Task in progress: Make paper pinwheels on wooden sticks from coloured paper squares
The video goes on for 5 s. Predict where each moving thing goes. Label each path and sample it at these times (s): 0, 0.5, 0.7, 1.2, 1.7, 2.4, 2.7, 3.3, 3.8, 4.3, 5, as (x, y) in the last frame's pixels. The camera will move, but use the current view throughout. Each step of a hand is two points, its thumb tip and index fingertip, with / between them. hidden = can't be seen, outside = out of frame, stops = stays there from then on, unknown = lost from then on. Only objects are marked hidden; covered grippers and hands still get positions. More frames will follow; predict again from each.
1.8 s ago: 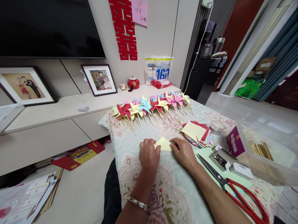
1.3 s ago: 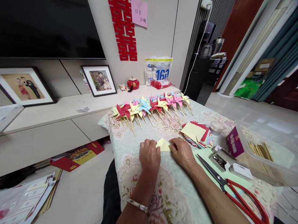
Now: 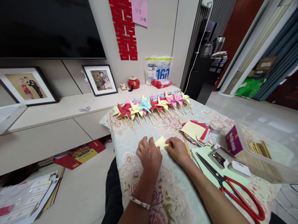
pale yellow paper square: (161, 143) (162, 143) (162, 144) (164, 137) (166, 145) (163, 144) (162, 139) (164, 140) (165, 142) (167, 142) (164, 140)
left hand: (156, 147)/(152, 138) (156, 148)/(155, 140) (158, 148)/(155, 140) (163, 142)/(157, 137) (165, 143)/(164, 144) (161, 142)/(159, 141) (162, 144)/(162, 142) (164, 145)/(162, 142) (165, 146)/(163, 143) (167, 149)/(164, 143) (164, 144)/(160, 141)
right hand: (167, 147)/(166, 144) (169, 147)/(168, 139) (169, 148)/(167, 139) (168, 143)/(168, 143) (167, 143)/(167, 140) (169, 145)/(164, 143) (169, 143)/(168, 145) (168, 144)/(168, 141) (168, 146)/(167, 135) stops

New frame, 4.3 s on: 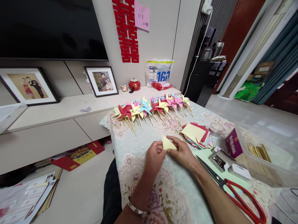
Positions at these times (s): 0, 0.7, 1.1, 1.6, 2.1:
pale yellow paper square: (167, 144) (165, 142) (164, 143) (168, 177) outside
left hand: (168, 151)/(165, 145) (165, 147)/(160, 143) (166, 150)/(162, 146) (171, 188)/(168, 178) outside
right hand: (168, 150)/(165, 137) (169, 148)/(167, 137) (169, 147)/(167, 137) (176, 185)/(175, 163) outside

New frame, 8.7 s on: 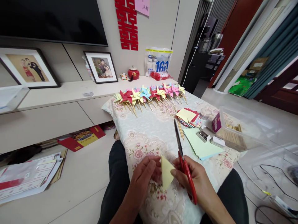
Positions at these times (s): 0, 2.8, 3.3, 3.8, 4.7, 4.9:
pale yellow paper square: (167, 172) (152, 161) (147, 158) (149, 157) (161, 124) (161, 126)
red-handled scissors: (183, 162) hidden hidden (204, 173) (201, 143) (201, 143)
left hand: (158, 163)/(161, 161) (155, 162)/(151, 158) (148, 158)/(143, 155) (151, 157)/(147, 153) (163, 122)/(159, 121) (163, 124)/(160, 122)

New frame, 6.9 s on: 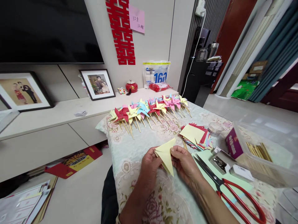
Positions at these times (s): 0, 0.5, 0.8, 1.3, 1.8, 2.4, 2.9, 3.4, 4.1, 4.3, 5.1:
pale yellow paper square: (166, 154) (164, 155) (157, 154) (162, 153) (161, 155) (160, 154) (163, 150) (164, 151) (164, 150) (165, 148) (162, 150)
left hand: (168, 155)/(164, 149) (168, 155)/(161, 147) (161, 151)/(154, 145) (164, 154)/(157, 146) (163, 154)/(160, 145) (161, 151)/(157, 145) (159, 150)/(157, 146) (162, 153)/(159, 150) (160, 151)/(158, 147) (156, 148)/(158, 149) (164, 152)/(164, 149)
right hand: (169, 148)/(170, 153) (166, 151)/(167, 150) (164, 154)/(166, 143) (167, 153)/(168, 142) (169, 152)/(169, 141) (169, 150)/(170, 141) (169, 151)/(171, 141) (171, 150)/(175, 138) (170, 150)/(174, 138) (171, 149)/(175, 137) (168, 151)/(172, 139)

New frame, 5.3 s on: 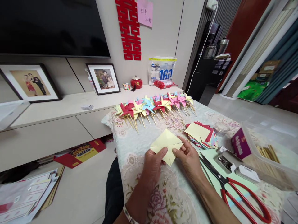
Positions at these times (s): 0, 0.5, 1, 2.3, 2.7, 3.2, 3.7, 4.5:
pale yellow paper square: (167, 146) (167, 145) (172, 144) (171, 154) (172, 147) (165, 148) (161, 147) (165, 148)
left hand: (169, 147)/(169, 144) (169, 147)/(168, 146) (171, 148)/(167, 145) (175, 153)/(174, 148) (171, 150)/(171, 146) (169, 148)/(167, 144) (165, 147)/(163, 143) (167, 152)/(168, 152)
right hand: (172, 148)/(176, 136) (172, 150)/(173, 138) (177, 146)/(180, 135) (175, 148)/(177, 137) (177, 146)/(178, 138) (176, 148)/(180, 134) (172, 154)/(166, 152) (171, 156)/(173, 162)

